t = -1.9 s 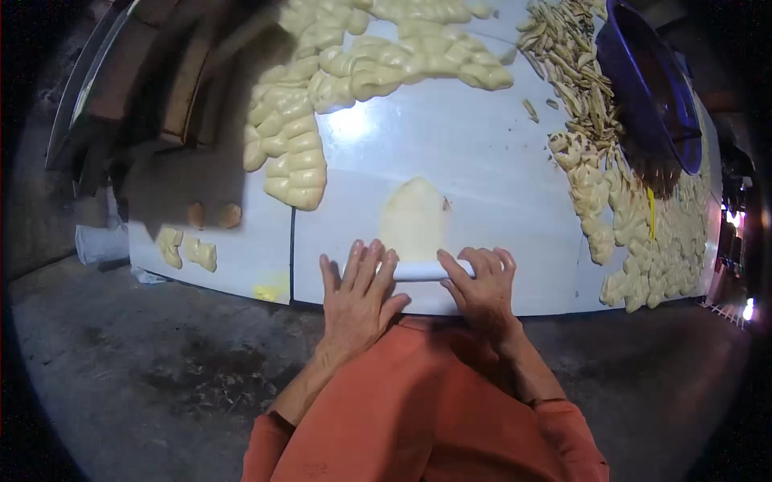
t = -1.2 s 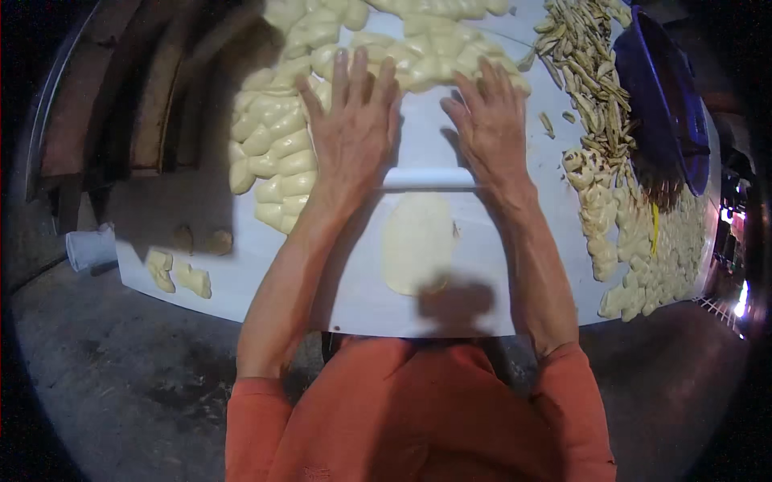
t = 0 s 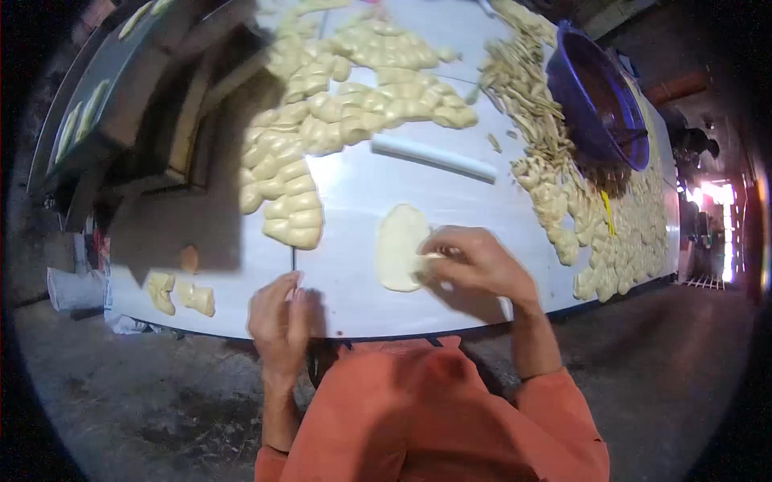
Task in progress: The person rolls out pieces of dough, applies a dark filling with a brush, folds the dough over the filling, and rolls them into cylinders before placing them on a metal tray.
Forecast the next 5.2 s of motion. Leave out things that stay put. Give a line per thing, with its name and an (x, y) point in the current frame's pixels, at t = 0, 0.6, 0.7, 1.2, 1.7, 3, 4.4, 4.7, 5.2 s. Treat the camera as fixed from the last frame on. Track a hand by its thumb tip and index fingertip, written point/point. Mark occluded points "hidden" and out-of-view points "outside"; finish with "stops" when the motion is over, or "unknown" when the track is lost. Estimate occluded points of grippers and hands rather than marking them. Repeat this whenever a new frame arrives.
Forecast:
white rolling pin: (432, 158) (432, 158) (432, 158) (429, 159) (479, 256) (488, 280) (516, 177) stops
piece of pale dough: (427, 264) (480, 257) (481, 257) (489, 259) (487, 258) (488, 249) stops
yellow plastic spatula: (608, 211) (608, 211) (608, 211) (608, 211) (608, 211) (608, 211) (608, 211) (599, 205) (634, 153)
left hand: (299, 291)/(294, 274) (468, 300)/(460, 252) (468, 300)/(456, 254) (474, 308)/(469, 268) (464, 255)/(447, 219) (467, 292)/(459, 254) (398, 237)/(382, 195) (374, 234)/(355, 197) (343, 226)/(321, 198)
right hand: (433, 264)/(429, 253) (472, 303)/(474, 251) (475, 301)/(477, 250) (449, 172)/(442, 151) (487, 256)/(492, 222) (490, 287)/(494, 258) (582, 215)/(587, 207) (597, 209)/(602, 208) (640, 173)/(638, 163)

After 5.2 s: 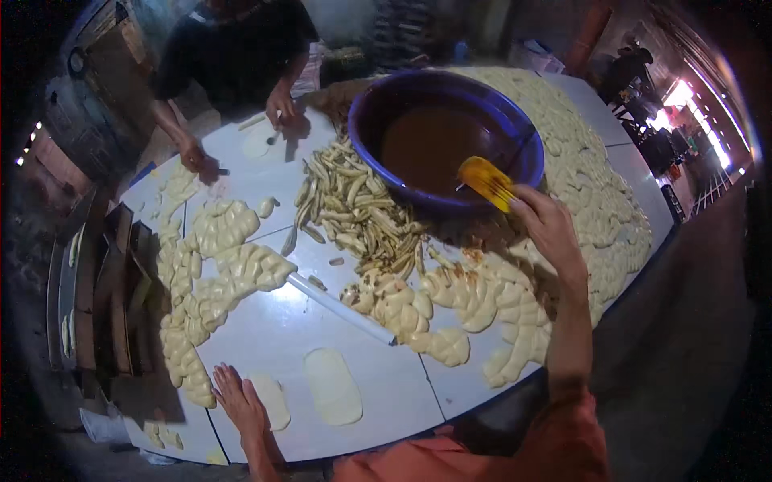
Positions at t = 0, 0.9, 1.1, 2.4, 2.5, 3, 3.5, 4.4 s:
yellow plastic spatula: (489, 183) (451, 186) (452, 187) (338, 394) (338, 390) (369, 363) (447, 172) (424, 190)
left hand: (245, 380)/(224, 363) (246, 382)/(220, 364) (247, 381)/(220, 364) (253, 373)/(224, 357) (253, 373)/(225, 357) (254, 391)/(228, 374) (250, 414)/(219, 411) (254, 420)/(223, 418)
right hand: (512, 201)/(510, 187) (462, 184)/(459, 190) (466, 183)/(462, 187) (380, 387)/(374, 376) (381, 385)/(376, 375) (404, 358)/(401, 350) (463, 175)/(466, 168) (444, 187)/(442, 191)

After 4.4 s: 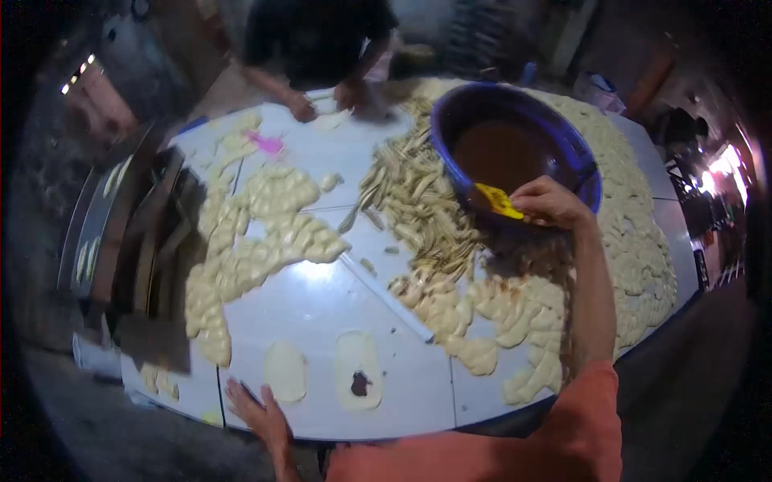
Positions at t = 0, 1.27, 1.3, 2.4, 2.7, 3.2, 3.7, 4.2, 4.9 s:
yellow plastic spatula: (498, 201) (313, 373) (313, 371) (540, 224) (562, 228) (527, 295) stops
small banana slice: hidden hidden hidden hidden hidden (489, 266) (458, 274) (366, 385) hidden
left hand: (262, 386)/(231, 377) (322, 403)/(297, 372) (322, 403)/(297, 372) (306, 410)/(303, 394) (299, 412)/(294, 396) (291, 414)/(274, 395) (289, 413)/(275, 395) (351, 408)/(348, 401) (348, 392)/(343, 384)
right hand: (511, 202)/(507, 206) (333, 384)/(335, 374) (333, 384)/(335, 374) (551, 256)/(558, 237) (575, 249)/(580, 243) (491, 273)/(499, 262) (457, 279)/(460, 271) (387, 390)/(374, 380) (390, 385)/(392, 380)

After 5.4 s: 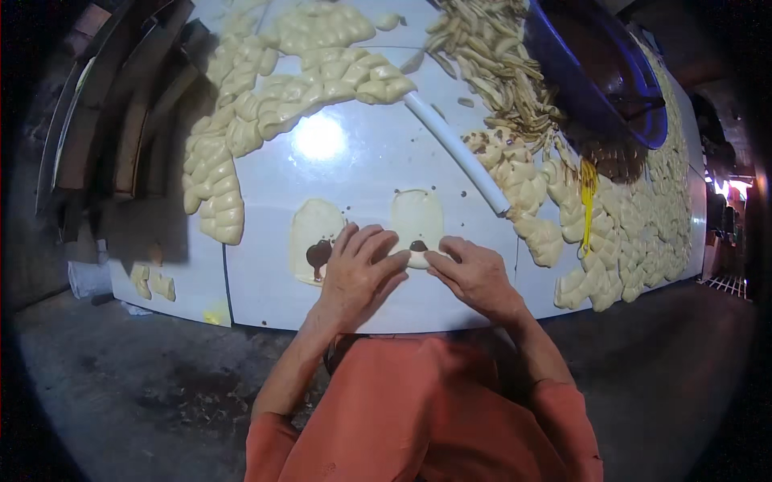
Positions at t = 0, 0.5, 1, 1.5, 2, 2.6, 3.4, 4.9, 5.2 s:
piece of pale dough: (417, 231) (417, 223) (415, 216) (416, 209) (415, 202) (419, 193) (437, 247) stops
left hand: (400, 274)/(404, 254) (392, 250)/(390, 234) (388, 240)/(393, 223) (392, 233)/(399, 215) (395, 224)/(404, 206) (396, 206)/(401, 185) (379, 258)/(387, 233) (301, 287)/(298, 274) (300, 287)/(298, 274)
right hand: (435, 269)/(434, 250) (445, 246)/(447, 233) (443, 236)/(445, 218) (439, 230)/(435, 210) (434, 223)/(429, 203) (429, 210)/(429, 186) (528, 152)/(529, 141) (545, 139)/(544, 135) (544, 137)/(545, 139)

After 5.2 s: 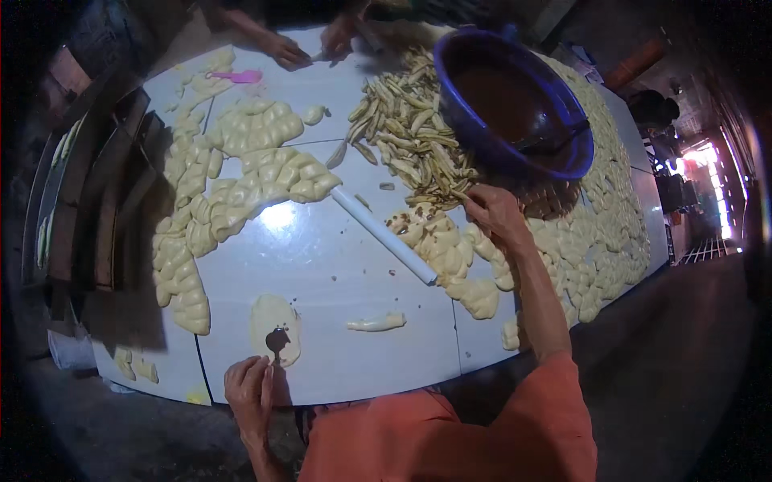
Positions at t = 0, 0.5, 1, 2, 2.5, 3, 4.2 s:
piece of pale dough: (275, 330) (275, 330) (273, 329) (275, 324) (275, 319) (272, 312) (272, 306)
small banana slice: (460, 195) (476, 192) (295, 349) hidden hidden hidden hidden
left hand: (266, 368)/(262, 357) (254, 371)/(248, 360) (277, 371)/(271, 360) (257, 336)/(254, 326) (267, 336)/(261, 330) (258, 330)/(258, 317) (262, 319)/(259, 305)
right hand: (467, 199)/(471, 200) (483, 185)/(481, 181) (303, 341)/(305, 336) (314, 331)/(309, 322) (300, 333)/(304, 326) (307, 323)/(299, 310) (302, 313)/(294, 297)

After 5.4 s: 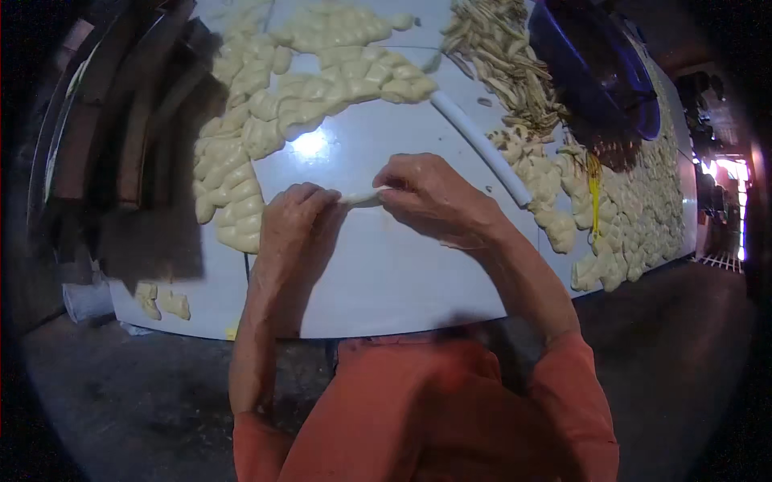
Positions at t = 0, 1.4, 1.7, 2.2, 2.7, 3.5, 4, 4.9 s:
piece of pale dough: (361, 198) (278, 170) (51, 157) (61, 168) (69, 160) (59, 168) (32, 190) hidden
piece of pale dough: (456, 245) (248, 208) (29, 189) (56, 174) (67, 164) (61, 169) (36, 189) hidden
yellow plastic spatula: (594, 187) (594, 187) (594, 187) (594, 187) (594, 187) (594, 187) (594, 187) (656, 138)
left hand: (337, 207)/(336, 196) (237, 234)/(226, 202) unknown
right hand: (391, 193)/(388, 183) (311, 157)/(288, 136) unknown

